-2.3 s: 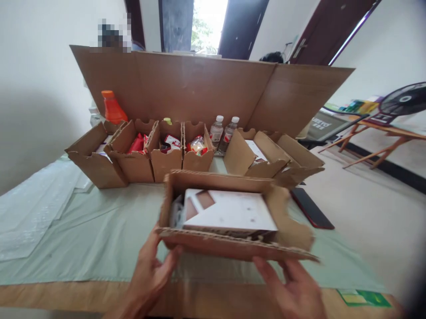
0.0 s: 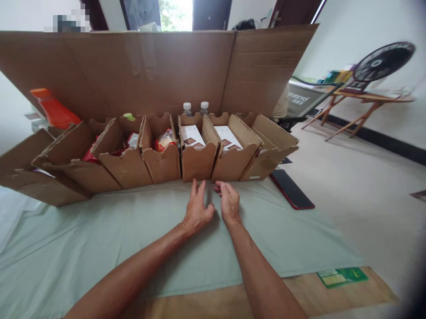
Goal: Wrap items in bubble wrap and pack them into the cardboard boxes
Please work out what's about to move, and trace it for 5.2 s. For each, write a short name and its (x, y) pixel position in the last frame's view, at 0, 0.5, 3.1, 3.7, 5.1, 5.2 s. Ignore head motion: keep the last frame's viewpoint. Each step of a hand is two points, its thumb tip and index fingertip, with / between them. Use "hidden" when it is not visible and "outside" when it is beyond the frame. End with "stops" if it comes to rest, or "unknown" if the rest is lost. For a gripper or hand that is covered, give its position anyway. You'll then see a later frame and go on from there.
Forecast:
short bubble wrap strip: hidden hidden outside (82, 268) (140, 291) (139, 284)
left hand: (209, 205)/(204, 180) (187, 302)/(198, 286) outside (135, 243)/(139, 244) (114, 290)/(135, 261) outside/(125, 300)
right hand: (222, 181)/(214, 182) (169, 167)/(166, 147) (198, 206)/(202, 207) (209, 218)/(208, 213) outside/(163, 313) outside/(155, 315)

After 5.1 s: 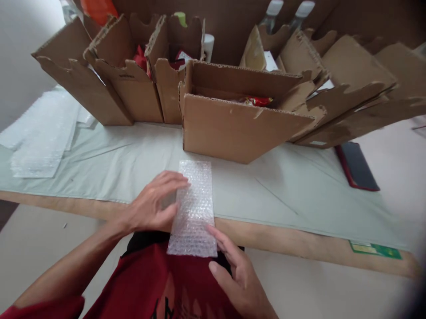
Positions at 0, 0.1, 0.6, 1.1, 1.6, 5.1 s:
short bubble wrap strip: (194, 208) (194, 203) (194, 191) (190, 192) (191, 188) hidden
left hand: (176, 201)/(193, 186) (169, 241)/(190, 209) (176, 207)/(180, 188) (177, 218)/(187, 204) (179, 193)/(182, 181) unknown
right hand: (211, 257)/(207, 227) (210, 251)/(202, 226) (217, 233)/(209, 218) (202, 215)/(192, 210) (198, 208)/(193, 200) unknown

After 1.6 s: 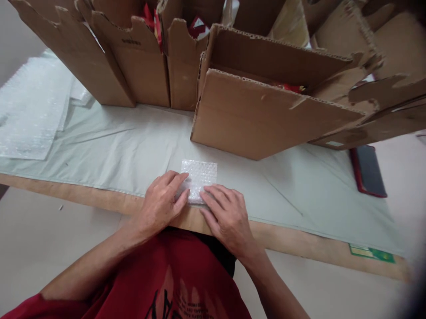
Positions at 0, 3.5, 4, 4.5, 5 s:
cardboard box with red and yellow snack bag: (266, 97) hidden (306, 150) (276, 137) (280, 111)

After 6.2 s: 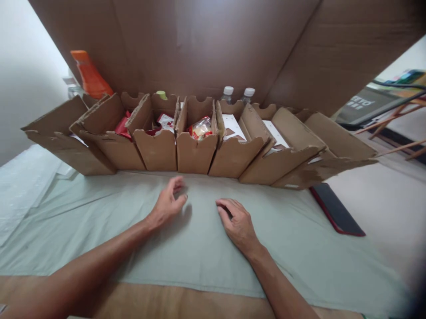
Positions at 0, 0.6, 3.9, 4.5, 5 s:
long bubble wrap strip: hidden outside (59, 231) (165, 291) (130, 255)
left hand: (184, 196)/(184, 180) (171, 265)/(181, 255) (77, 251)/(83, 253) (122, 250)/(126, 242) (130, 196)/(134, 178)
right hand: (221, 206)/(215, 205) (165, 138)/(161, 131) (183, 281)/(184, 241) (212, 300)/(214, 265) outside/(131, 306)

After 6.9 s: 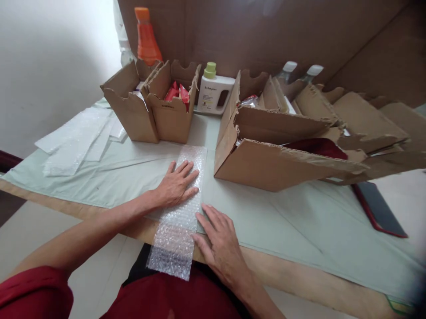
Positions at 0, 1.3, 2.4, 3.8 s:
long bubble wrap strip: (178, 214) (181, 189) (185, 186) (184, 192)
left hand: (196, 188)/(198, 173) (153, 201)/(164, 186) (169, 202)/(175, 191) (177, 193)/(178, 182)
right hand: (196, 232)/(193, 216) (195, 212)/(189, 217) (193, 207)/(189, 198) (194, 210)/(190, 198)

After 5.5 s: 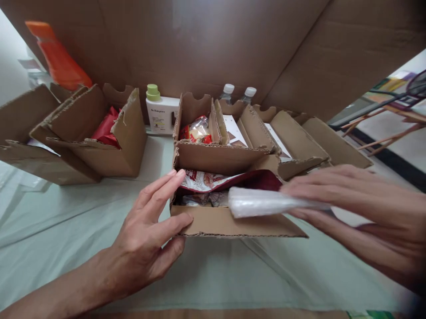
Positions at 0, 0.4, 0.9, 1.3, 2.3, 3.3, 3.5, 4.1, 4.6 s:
cardboard box with dark red pouch: (230, 193) (224, 193) (223, 192) (223, 186) (195, 251) (159, 199) (172, 188) (161, 168) (153, 144)
long bubble wrap strip: hidden (216, 198) (216, 200) (222, 193) (181, 282) (146, 211) (160, 202) (142, 178) (145, 135)
left hand: (173, 224)/(194, 222) (173, 226)/(192, 226) (179, 224)/(199, 216) (181, 217)/(166, 175) (127, 275)/(129, 252) (107, 201)/(101, 174) (139, 237)/(135, 199) (135, 222)/(135, 197) (138, 174)/(135, 167)

